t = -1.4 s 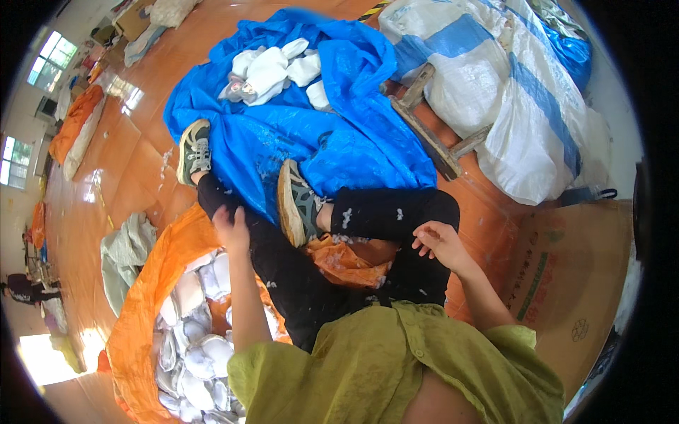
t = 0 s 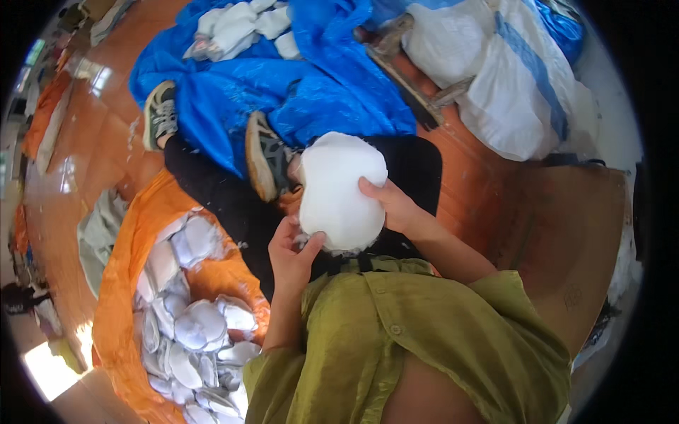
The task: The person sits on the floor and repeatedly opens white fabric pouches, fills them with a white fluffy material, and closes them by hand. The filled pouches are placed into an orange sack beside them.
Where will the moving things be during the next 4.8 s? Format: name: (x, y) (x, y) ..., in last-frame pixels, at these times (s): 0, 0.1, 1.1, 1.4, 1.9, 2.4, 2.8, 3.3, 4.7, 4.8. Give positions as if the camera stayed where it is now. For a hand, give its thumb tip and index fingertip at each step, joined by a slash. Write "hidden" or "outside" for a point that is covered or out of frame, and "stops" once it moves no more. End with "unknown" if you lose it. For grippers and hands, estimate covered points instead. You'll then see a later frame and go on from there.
white fabric pouch with grey plush face: (342, 193) (375, 188) (352, 189) (355, 191) (358, 194) (366, 193) (376, 195) (383, 206) (374, 200) (374, 201)
left hand: (313, 234)/(302, 220) (333, 225)/(319, 206) (306, 195)/(314, 184) (310, 198)/(316, 185) (319, 201)/(325, 189) (334, 206)/(342, 196) (357, 208)/(344, 195) (370, 214)/(369, 208) stops
right hand: (374, 179)/(348, 176) (392, 175)/(369, 165) (384, 190)/(378, 180) (381, 196)/(377, 193) (376, 211)/(371, 210) (378, 207)/(370, 206) (381, 212)/(381, 211) (385, 217)/(391, 227) (383, 213)/(385, 212) (384, 211)/(386, 211)

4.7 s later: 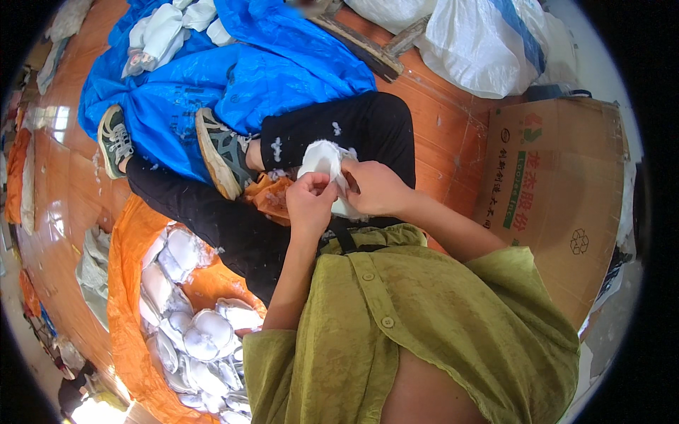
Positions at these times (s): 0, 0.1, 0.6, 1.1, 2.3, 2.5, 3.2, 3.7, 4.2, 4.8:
white fabric pouch with grey plush face: (330, 177) (330, 177) (340, 178) (343, 179) (344, 184) (346, 184) (346, 187) (356, 195) (359, 220) (365, 221)
left hand: (334, 184)/(332, 181) (335, 184)/(332, 181) (349, 186)/(334, 177) (338, 181)/(330, 177) (331, 177)/(329, 166) (337, 184)/(337, 172) (344, 179)/(334, 157) (341, 196)/(336, 190) (343, 209)/(345, 190) (353, 206)/(352, 193)
right hand: (348, 184)/(351, 182) (349, 182)/(352, 180) (344, 174)/(348, 184) (349, 179)/(353, 190) (352, 189)/(357, 190) (354, 195)/(359, 195) (356, 197)/(361, 198) (353, 183)/(361, 170) (362, 222)/(360, 210) (373, 218)/(364, 194)

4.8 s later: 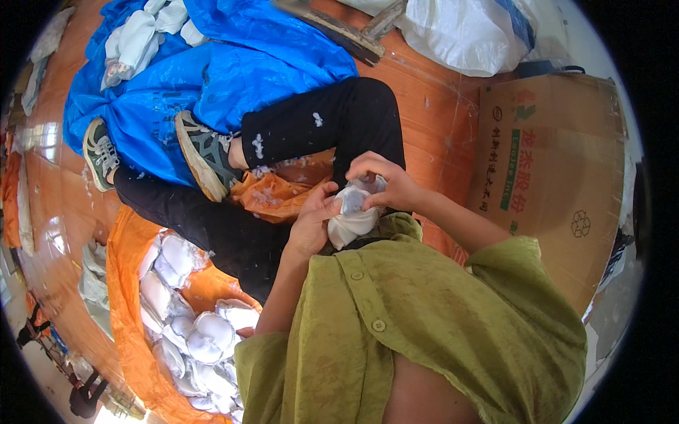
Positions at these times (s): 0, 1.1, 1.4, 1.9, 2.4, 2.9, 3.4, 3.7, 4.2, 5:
white fabric pouch with grey plush face: (354, 213) (359, 217) (355, 213) (356, 210) (345, 226) (358, 209) (355, 223) (351, 223) (343, 217) (349, 223)
left hand: (341, 200)/(339, 185) (343, 199)/(346, 200) (346, 194)/(351, 197) (352, 201)/(350, 188) (344, 217)/(346, 218) (337, 203)/(326, 188) (334, 219)/(342, 203) (337, 224)/(339, 209) (331, 200)/(335, 198) (334, 219)/(334, 200)
right hand: (362, 210)/(351, 186) (353, 198)/(358, 190) (351, 203)/(365, 193) (356, 213)/(372, 210) (356, 235)/(368, 225) (347, 177)/(360, 191) (359, 203)/(376, 210) (363, 195)/(372, 203) (356, 178)/(359, 186) (351, 176)/(353, 189)

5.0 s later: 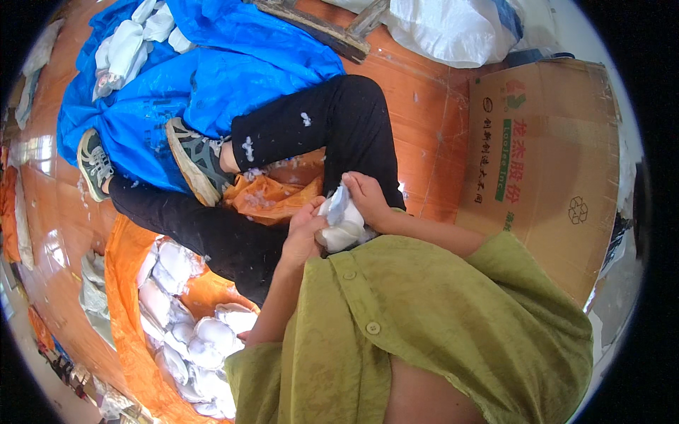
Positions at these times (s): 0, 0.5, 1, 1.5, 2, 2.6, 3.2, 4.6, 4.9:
white fabric pouch with grey plush face: (342, 222) (351, 221) (349, 198) (347, 190) (338, 200) (321, 197) (301, 182) (296, 180) (301, 174)
left hand: (326, 218)/(326, 199) (331, 206)/(330, 192) (341, 186)/(326, 177) (336, 184)/(328, 179) (329, 199)/(327, 183) (325, 204)/(325, 181) (286, 187)/(280, 179) (276, 172)/(290, 166) (294, 175)/(282, 173)
right hand: (342, 175)/(345, 187) (353, 208)/(339, 203) (341, 187)/(341, 182) (341, 169)/(347, 173) (326, 187)/(332, 184) (309, 171)/(313, 180) (296, 179)/(294, 163) (313, 173)/(302, 171) (312, 164)/(305, 172)

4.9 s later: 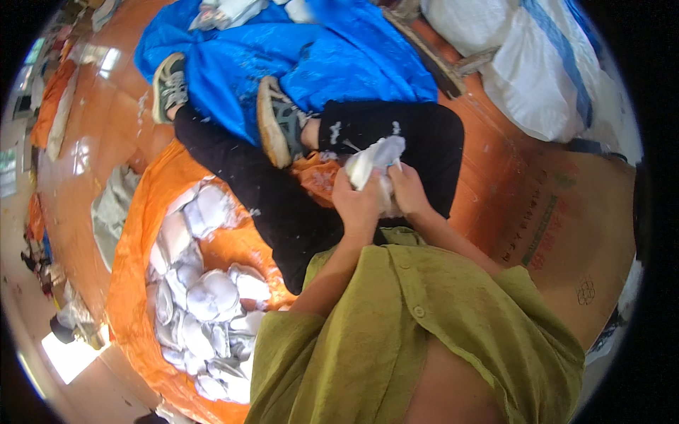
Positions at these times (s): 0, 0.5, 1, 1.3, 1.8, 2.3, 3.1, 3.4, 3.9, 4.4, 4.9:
white fabric pouch with grey plush face: (377, 172) (372, 171) (372, 166) (390, 159) (377, 162) (381, 158) (374, 162) (375, 167) (373, 168) (377, 155) (364, 147)
left hand: (374, 169)/(363, 164) (360, 159)/(362, 153) (371, 171)/(360, 160) (389, 167)/(374, 148) (361, 158)/(380, 154) (374, 166)/(365, 150) (360, 161)/(366, 150) (385, 178)/(369, 149) (379, 175)/(368, 156) (357, 160)/(348, 151) (355, 152)/(353, 142)
right hand: (387, 168)/(377, 172) (389, 166)/(380, 169) (383, 165)/(376, 162) (399, 158)/(388, 152) (395, 166)/(397, 161) (402, 150)/(400, 134) (394, 151)/(380, 152) (396, 151)/(380, 153) (394, 156)/(373, 158) (392, 154)/(392, 164) (372, 189)/(374, 175)

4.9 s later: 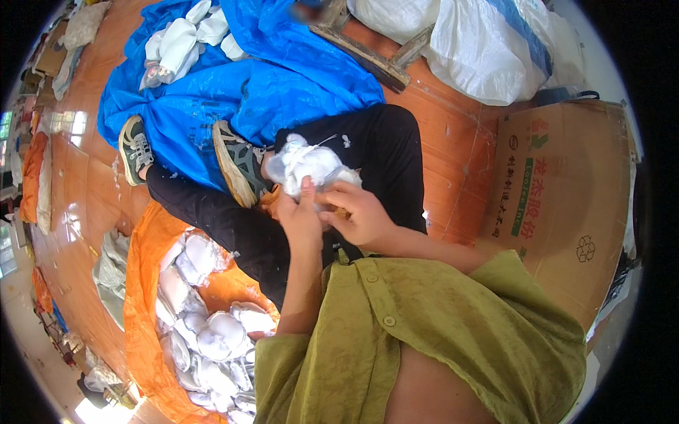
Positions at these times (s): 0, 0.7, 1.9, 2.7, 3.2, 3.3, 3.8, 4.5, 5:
white fabric pouch with grey plush face: (313, 173) (322, 180) (321, 186) (339, 174) (332, 186) (328, 188) (331, 183) (329, 199) (343, 191)
left hand: (306, 179)/(305, 169) (318, 187)/(305, 181) (320, 191)/(314, 183) (337, 179)/(331, 185) (323, 185)/(312, 179) (320, 186)/(310, 182) (326, 186)/(316, 187) (343, 198)/(340, 182) (368, 206)/(346, 190)
right hand: (329, 211)/(328, 198) (328, 181)/(333, 166) (327, 195)/(334, 185) (341, 165)/(345, 165) (328, 173)/(338, 165) (326, 179)/(335, 165) (332, 177)/(339, 164) (347, 181)/(336, 165) (336, 177)/(331, 171)

